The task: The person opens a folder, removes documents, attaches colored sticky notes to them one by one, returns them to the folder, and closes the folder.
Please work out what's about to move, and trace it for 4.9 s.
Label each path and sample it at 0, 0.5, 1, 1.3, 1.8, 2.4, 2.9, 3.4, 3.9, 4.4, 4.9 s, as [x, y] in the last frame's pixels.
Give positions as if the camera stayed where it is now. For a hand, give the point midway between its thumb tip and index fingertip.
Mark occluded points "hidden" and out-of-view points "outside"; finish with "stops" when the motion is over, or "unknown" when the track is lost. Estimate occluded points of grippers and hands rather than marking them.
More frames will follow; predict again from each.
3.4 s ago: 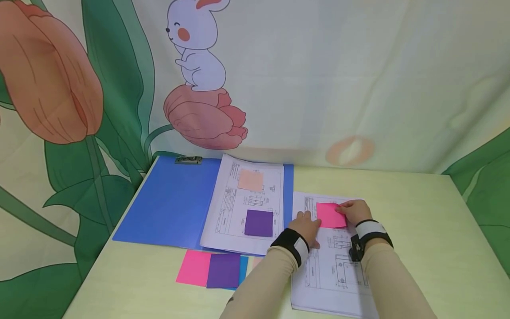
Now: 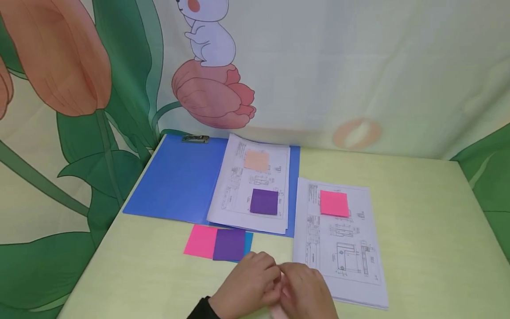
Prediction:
peach sticky note pad: [279, 306] [278, 298] [271, 252] [267, 249] stops
peach sticky note: hidden [285, 285] [363, 259] [341, 259] [345, 269] [355, 260] stops
left hand: [269, 267] [273, 254] [258, 227] [290, 244] [321, 246] [322, 256] [324, 259] [324, 259] [323, 259] [322, 262] [326, 257]
right hand: [270, 266] [288, 264] [347, 242] [328, 256] [342, 243] [348, 241] [348, 242] [347, 242] [347, 240] [366, 246] [365, 247]

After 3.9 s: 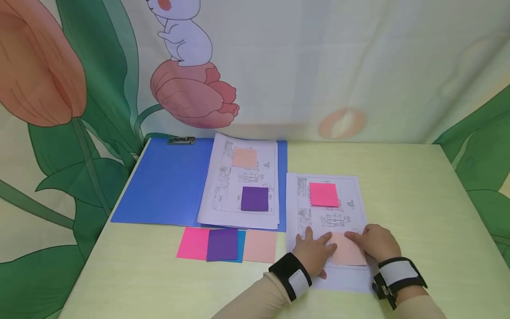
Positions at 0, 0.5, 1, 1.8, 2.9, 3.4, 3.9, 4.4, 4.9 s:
pink sticky note: [324, 194] [324, 194] [324, 194] [302, 168] [248, 160] stops
peach sticky note: [347, 249] [348, 250] [347, 246] [315, 220] [254, 203] stops
technical drawing sheet: [329, 227] [329, 227] [331, 225] [302, 198] [242, 184] stops
pink sticky note pad: [194, 243] [194, 243] [194, 243] [194, 243] [190, 245] [178, 247] stops
purple sticky note pad: [222, 245] [222, 245] [222, 245] [222, 245] [222, 245] [223, 244] [236, 248] [287, 279] [286, 300]
left hand: [316, 250] [315, 254] [318, 248] [247, 200] [184, 239] [214, 237] [228, 251] [276, 283] [269, 256]
right hand: [338, 230] [357, 234] [356, 235] [343, 226] [333, 262] [334, 262] [302, 254] [274, 278] [290, 273]

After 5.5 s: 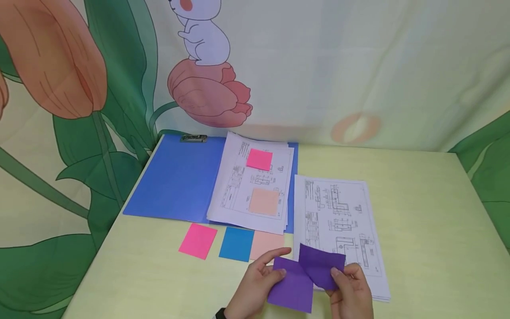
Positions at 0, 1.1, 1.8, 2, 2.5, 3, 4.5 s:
purple sticky note pad: [291, 285] [207, 242] stops
purple sticky note: [321, 267] [328, 255] [333, 205] [333, 203] [332, 202] stops
left hand: [280, 249] [252, 228] [306, 199] [305, 194] [306, 205] [307, 207] [285, 217]
right hand: [321, 257] [325, 253] [330, 193] [328, 191] [326, 190] [327, 191] [351, 207]

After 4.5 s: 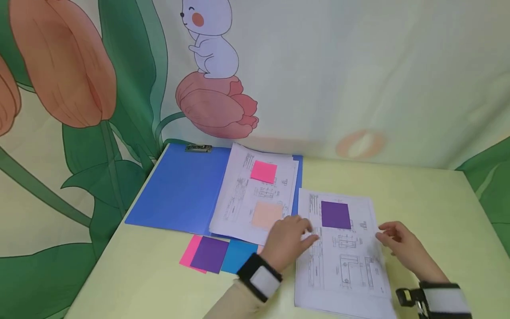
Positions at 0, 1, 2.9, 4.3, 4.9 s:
blue sticky note pad: [237, 256] [264, 293] [236, 248] stops
blue sticky note: hidden hidden [334, 276] [360, 271] [361, 271]
left hand: [289, 230] [251, 272] [303, 253] [328, 266] [329, 267]
right hand: [357, 223] [260, 267] [324, 268] [352, 259] [351, 258]

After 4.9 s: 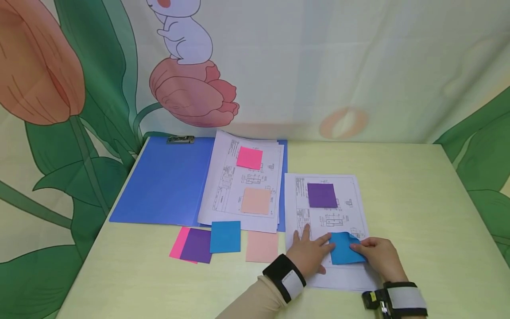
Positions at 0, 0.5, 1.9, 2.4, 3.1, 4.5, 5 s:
purple sticky note: [322, 195] [322, 195] [324, 194] [317, 193] [247, 152] [248, 158] [248, 158]
blue sticky note: [347, 248] [344, 249] [346, 247] [335, 244] [250, 201] [256, 200] [256, 200]
technical drawing sheet: [328, 228] [328, 228] [328, 226] [323, 225] [243, 180] stops
left hand: [317, 248] [317, 247] [280, 240] [275, 231] [203, 188] [176, 233] [180, 239]

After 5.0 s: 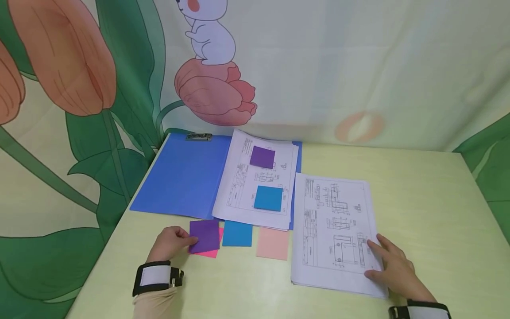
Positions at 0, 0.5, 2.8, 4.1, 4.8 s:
purple sticky note pad: [204, 237] [287, 267] [207, 242] stops
purple sticky note: hidden hidden [317, 263] [331, 199] [330, 199]
left hand: [193, 231] [279, 247] [293, 247] [304, 207] [302, 208]
right hand: [348, 246] [279, 257] [311, 261] [329, 193] [328, 194]

